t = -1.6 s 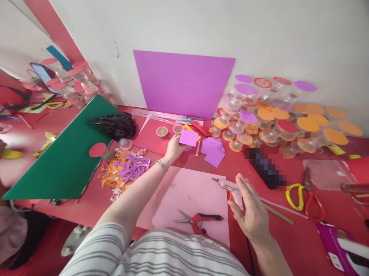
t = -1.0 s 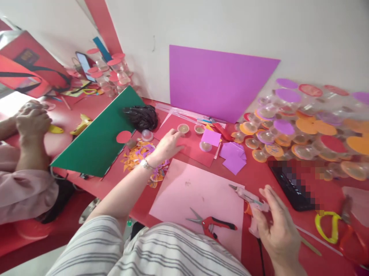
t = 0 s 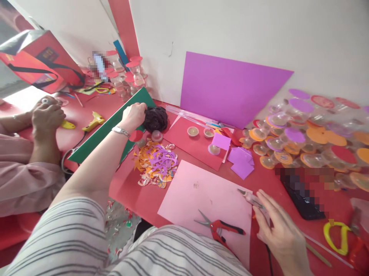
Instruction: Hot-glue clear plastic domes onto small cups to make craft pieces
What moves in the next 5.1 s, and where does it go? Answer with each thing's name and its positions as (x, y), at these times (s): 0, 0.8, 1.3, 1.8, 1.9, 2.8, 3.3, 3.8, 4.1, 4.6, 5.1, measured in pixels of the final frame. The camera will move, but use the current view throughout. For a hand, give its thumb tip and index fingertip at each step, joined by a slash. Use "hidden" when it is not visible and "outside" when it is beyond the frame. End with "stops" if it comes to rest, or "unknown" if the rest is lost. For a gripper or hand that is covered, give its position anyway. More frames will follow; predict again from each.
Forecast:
clear plastic dome: hidden hidden hidden hidden hidden hidden (163, 133) (162, 132) (159, 131) (182, 143) (201, 182)
clear plastic dome: hidden hidden hidden hidden hidden hidden (162, 133) (161, 133) (159, 131) (184, 144) (204, 184)
left hand: (143, 113)/(146, 110) (147, 120)/(146, 112) (152, 114)/(152, 113) (154, 121)/(154, 117) (151, 122)/(152, 118) (163, 133)/(157, 127) (165, 135)/(160, 126) (163, 133)/(157, 125) (162, 133)/(156, 124) (187, 149)/(185, 138) (209, 194)/(207, 179)
right hand: (254, 208)/(260, 192) (250, 212)/(246, 197) (248, 210)/(245, 196) (246, 210)/(242, 197) (246, 210)/(243, 197) (275, 220)/(272, 211) (289, 220)/(284, 211) (284, 217)/(279, 209) (280, 216)/(275, 207) (255, 202)/(251, 192) (207, 196)/(210, 174)

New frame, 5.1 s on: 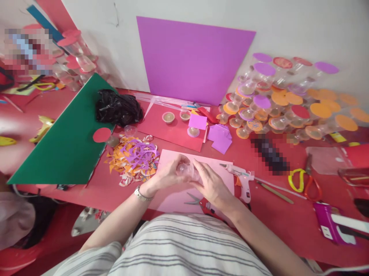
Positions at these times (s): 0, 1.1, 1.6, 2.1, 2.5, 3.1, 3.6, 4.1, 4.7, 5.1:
pink hot glue gun: (242, 176) (242, 176) (243, 176) (244, 177) (245, 179) (231, 185) stops
clear plastic dome: (183, 169) (201, 171) (201, 176) (201, 176) (201, 174) (205, 175) stops
clear plastic dome: (187, 170) (188, 149) stops
left hand: (192, 178)/(188, 164) (196, 175)/(202, 172) (190, 160)/(190, 159) (188, 165)/(192, 165) (197, 178)/(200, 169) (202, 182)/(203, 171) stops
right hand: (192, 180)/(190, 159) (256, 192)/(258, 187) (242, 184)/(249, 186) unknown

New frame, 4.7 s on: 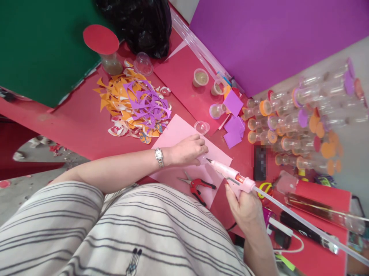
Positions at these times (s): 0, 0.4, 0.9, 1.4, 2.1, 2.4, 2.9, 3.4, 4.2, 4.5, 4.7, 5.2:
pink hot glue gun: (235, 178) (234, 178) (234, 177) (234, 177) (234, 176) (234, 175) (234, 175) (232, 174) (231, 172) stops
right hand: (225, 185)/(227, 182) (226, 186)/(226, 188) (228, 184)/(229, 192) (228, 185)/(231, 188) (228, 183)/(235, 190) (229, 183)/(233, 190) (228, 184)/(233, 190) (228, 183)/(232, 191) (228, 181)/(232, 191) (228, 181)/(231, 190) (227, 180)/(230, 189) (225, 180)/(227, 184)

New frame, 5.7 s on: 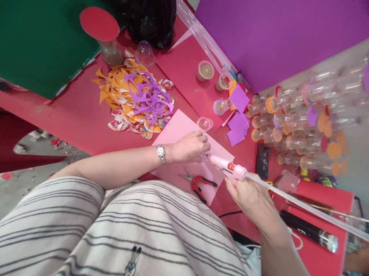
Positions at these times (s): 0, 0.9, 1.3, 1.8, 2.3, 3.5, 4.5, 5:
pink hot glue gun: (229, 168) (230, 169) (230, 168) (253, 178) (237, 171) (228, 169) (231, 169) (244, 176)
right hand: (226, 177)/(229, 180) (225, 176)/(227, 181) (225, 177)/(226, 178) (243, 187)/(243, 186) (231, 181)/(232, 176) (225, 180)/(226, 179) (227, 180)/(226, 179) (237, 186)/(237, 183)

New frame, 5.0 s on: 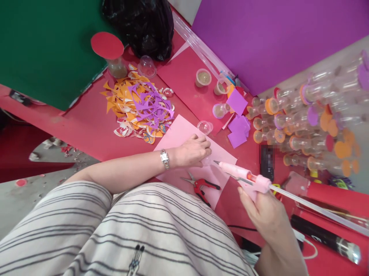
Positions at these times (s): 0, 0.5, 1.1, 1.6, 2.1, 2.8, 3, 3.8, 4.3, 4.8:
pink hot glue gun: (247, 178) (247, 179) (246, 181) (246, 179) (253, 184) (239, 173) (240, 173) (238, 171) stops
clear plastic dome: (205, 160) (207, 152) (195, 104) stops
clear plastic dome: (205, 127) (205, 127) (205, 127) (204, 126) (205, 150) stops
left hand: (202, 165)/(203, 158) (204, 156)/(211, 144) (190, 111)/(195, 94) (200, 137)/(203, 122) (205, 155)/(207, 148) (201, 158)/(205, 149) stops

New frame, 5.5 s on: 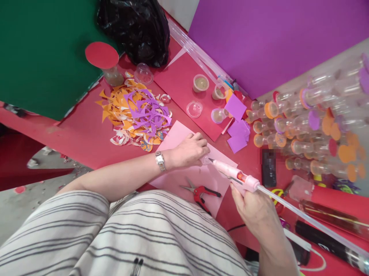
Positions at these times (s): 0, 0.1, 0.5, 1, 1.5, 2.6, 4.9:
pink hot glue gun: (238, 176) (238, 177) (238, 176) (238, 174) (238, 174) (236, 172) (242, 159)
clear plastic dome: (205, 159) (205, 159) (205, 159) (205, 159) (206, 159) (206, 159) (211, 144)
left hand: (201, 161)/(203, 156) (202, 160)/(204, 155) (201, 161)/(204, 156) (201, 160)/(204, 155) (201, 164)/(203, 156) (202, 164)/(202, 156) (216, 151)/(214, 131)
right hand: (232, 184)/(233, 185) (233, 184)/(234, 185) (232, 184)/(236, 186) (233, 184)/(235, 188) (234, 182)/(237, 186) (233, 180)/(237, 183) (236, 167)/(235, 178)

